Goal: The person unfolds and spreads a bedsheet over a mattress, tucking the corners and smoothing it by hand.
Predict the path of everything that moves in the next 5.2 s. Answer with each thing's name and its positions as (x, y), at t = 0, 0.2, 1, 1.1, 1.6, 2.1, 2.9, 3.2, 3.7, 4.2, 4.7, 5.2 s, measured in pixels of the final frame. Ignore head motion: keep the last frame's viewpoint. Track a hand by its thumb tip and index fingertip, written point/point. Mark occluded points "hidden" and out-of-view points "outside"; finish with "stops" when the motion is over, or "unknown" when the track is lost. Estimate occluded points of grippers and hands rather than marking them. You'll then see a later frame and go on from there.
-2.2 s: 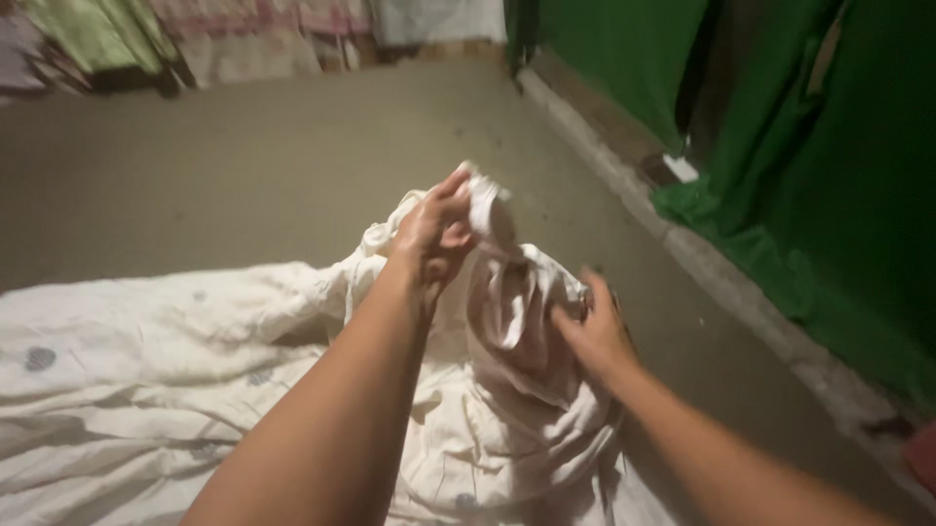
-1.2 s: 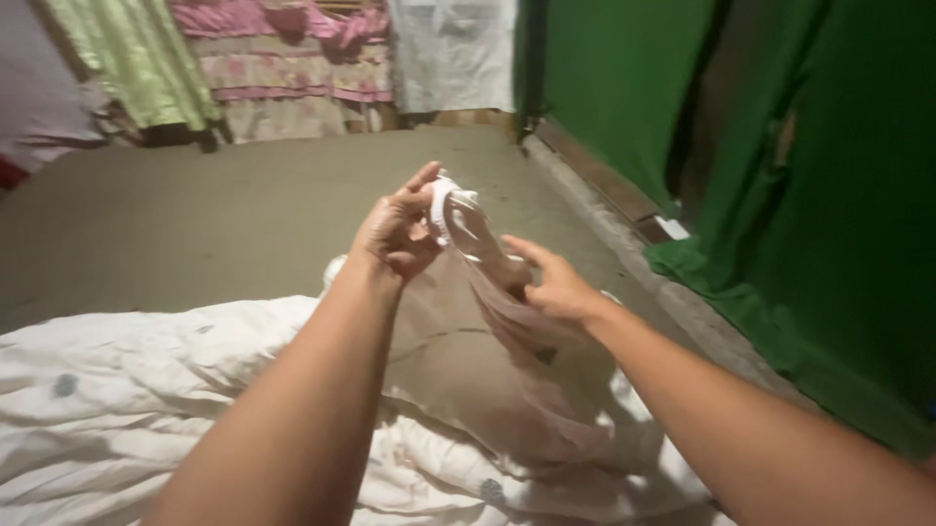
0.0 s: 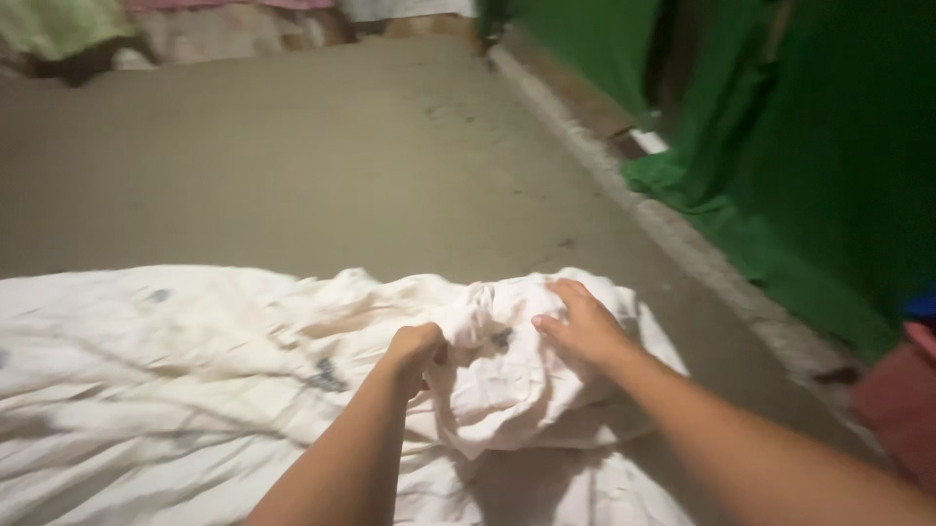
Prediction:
white patterned bedsheet: (417, 394) (366, 399) (373, 371) (374, 380) (316, 392) (434, 394) (274, 376) (261, 407) (223, 425) stops
left hand: (445, 349)/(448, 351) (362, 320)/(359, 325) (302, 234)/(273, 251) (334, 273)/(290, 287) (395, 306)/(376, 270) (446, 247)/(430, 254) (421, 218)/(430, 215) (320, 305)/(295, 290) (250, 348)/(205, 319) (251, 457)/(189, 400) outside outside
right hand: (536, 321)/(549, 284) (507, 388)/(521, 328) (574, 325)/(584, 334) (566, 359)/(581, 369) (532, 323)/(539, 331) (665, 238)/(656, 231) (450, 256)/(440, 241) (490, 162)/(533, 127) (473, 281)/(498, 200) (548, 340)/(585, 253) (447, 405)/(493, 301) (177, 509)/(232, 385)

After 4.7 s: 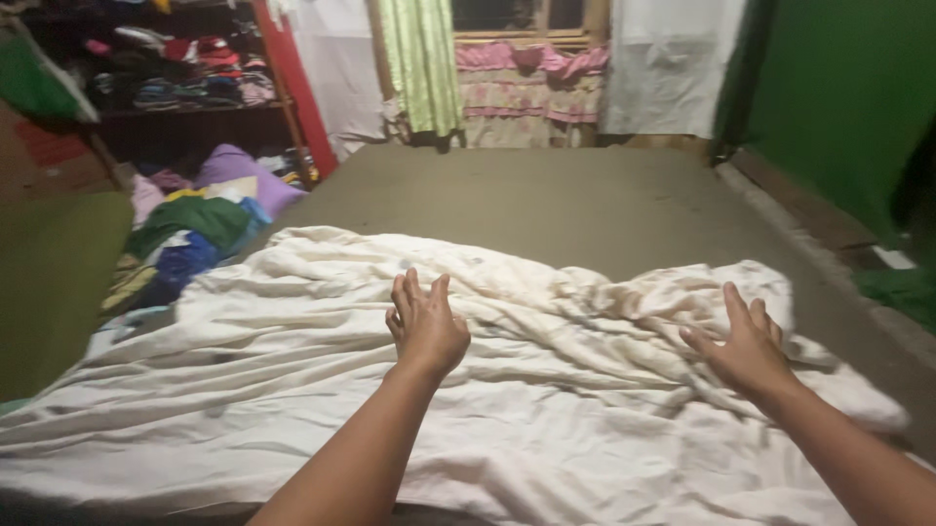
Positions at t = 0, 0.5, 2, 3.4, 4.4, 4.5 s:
white patterned bedsheet: (468, 373) (468, 373) (468, 373) (461, 361) (414, 353) (416, 352)
left hand: (460, 322)/(443, 278) (301, 333)/(288, 291) (235, 279)/(230, 244) (242, 358)/(238, 364) (121, 402)/(114, 407) (138, 395)/(130, 400)
right hand: (684, 336)/(731, 286) (525, 330)/(564, 283) (313, 261)/(342, 224) (207, 344)/(221, 339) (168, 342)/(172, 345) (181, 336)/(186, 340)

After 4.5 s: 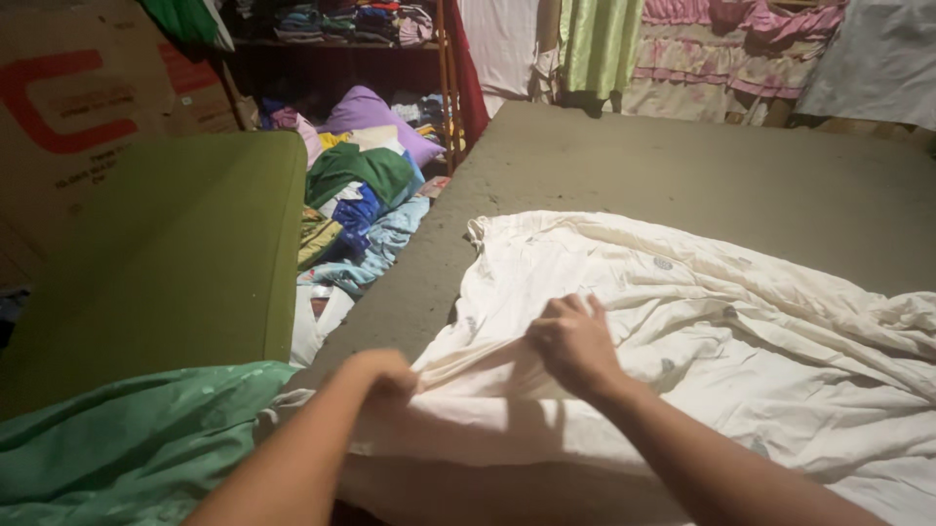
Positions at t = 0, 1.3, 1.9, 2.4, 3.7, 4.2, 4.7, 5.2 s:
white patterned bedsheet: (658, 358) (888, 420) (858, 398) (833, 409) (802, 447) (774, 431) (769, 418) (756, 344)
left hand: (419, 383)/(402, 385) (766, 363)/(763, 320) (582, 297)/(582, 278) (562, 308)/(573, 292) (575, 322)/(571, 303) (532, 289)/(525, 292) (515, 273)/(511, 276) (581, 243)/(588, 254)
right hand: (535, 339)/(536, 343) outside (867, 394)/(864, 374) (805, 436)/(809, 422) (791, 515)/outside (742, 466)/(748, 483) (718, 423)/(729, 454) (673, 303)/(670, 326)

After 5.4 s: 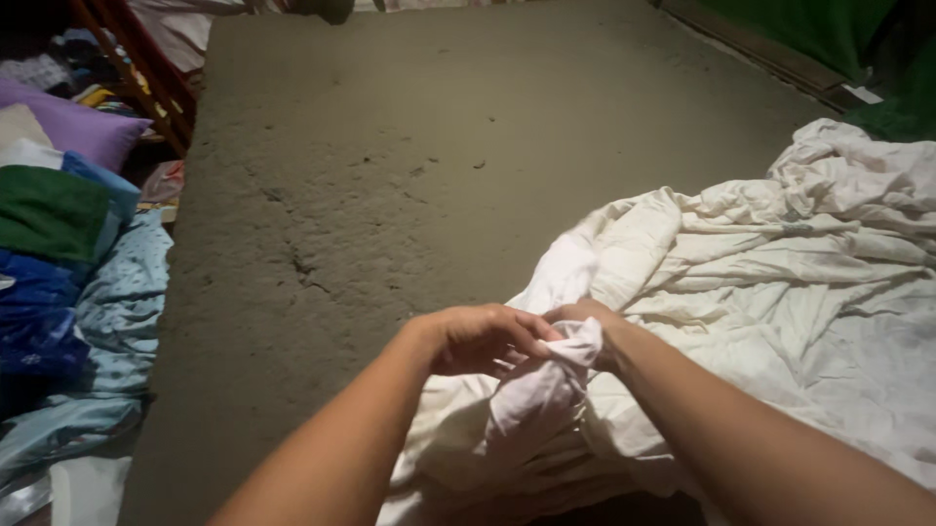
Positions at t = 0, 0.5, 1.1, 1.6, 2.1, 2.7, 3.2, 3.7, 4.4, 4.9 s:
white patterned bedsheet: (687, 314) (745, 330) (691, 321) (697, 344) (653, 337) (649, 346) (643, 345) (646, 331) (698, 353) (749, 341)
left hand: (533, 340)/(549, 334) (506, 280)/(501, 289) (378, 323)/(346, 304) (455, 365)/(451, 357) (297, 383)/(287, 362) (497, 332)/(482, 294) (492, 310)/(485, 307) (512, 251)/(525, 255) (522, 288)/(518, 281) (614, 288)/(602, 274)
right hand: (541, 311)/(529, 323) (550, 346)/(546, 345) (624, 408)/(632, 359) (686, 479)/(709, 417) (698, 471)/(720, 434) (687, 396)/(737, 330) (675, 374)/(724, 308) (663, 319)/(672, 249) (666, 341)/(678, 300) (811, 350)/(844, 300)

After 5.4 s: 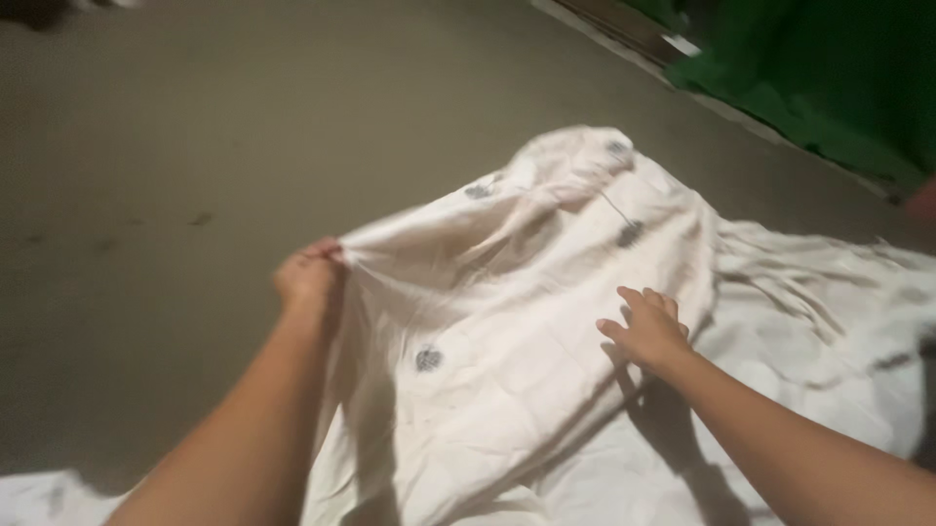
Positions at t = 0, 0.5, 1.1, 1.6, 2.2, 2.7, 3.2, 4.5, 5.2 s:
white patterned bedsheet: (563, 343) (375, 399) (464, 381) (513, 364) (372, 405) (266, 516) outside outside outside
left hand: (337, 261)/(339, 245) outside (214, 365)/(216, 339) (277, 349)/(277, 338) (240, 317)/(266, 282) outside/(75, 434) outside outside outside
right hand: (599, 328)/(622, 290) (417, 370)/(436, 305) (526, 347)/(545, 300) (589, 381)/(597, 346) (408, 272)/(430, 290) (143, 358)/(172, 284) outside outside outside

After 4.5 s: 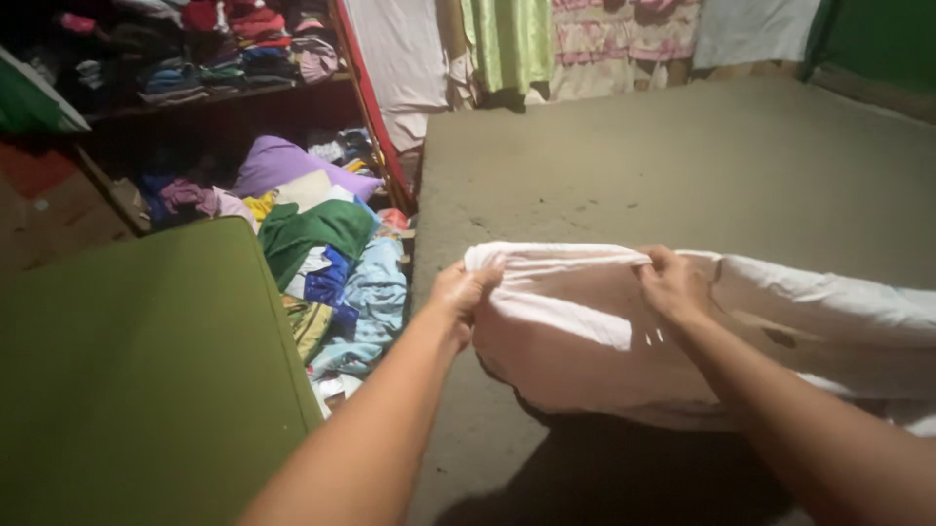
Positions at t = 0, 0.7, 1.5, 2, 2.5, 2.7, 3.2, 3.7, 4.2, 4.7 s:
white patterned bedsheet: (687, 343) (749, 341) (657, 286) (613, 262) (627, 277) (631, 277) (618, 264) (523, 161) (538, 136) (555, 163)
left hand: (508, 256)/(506, 250) (507, 228)/(510, 224) (484, 178)/(497, 183) (441, 167)/(456, 171) (470, 141)/(493, 148) (472, 133)/(498, 137) (474, 108)/(485, 106) (429, 96)/(434, 79) (434, 66)/(434, 53) (465, 82)/(456, 78)
right hand: (640, 263)/(641, 258) (656, 249)/(659, 239) (590, 258)/(636, 231) (560, 242)/(566, 238) (592, 224)/(605, 230) (600, 221)/(613, 225) (594, 192)/(607, 194) (468, 157)/(512, 137) (514, 146)/(520, 127) (548, 127)/(553, 119)

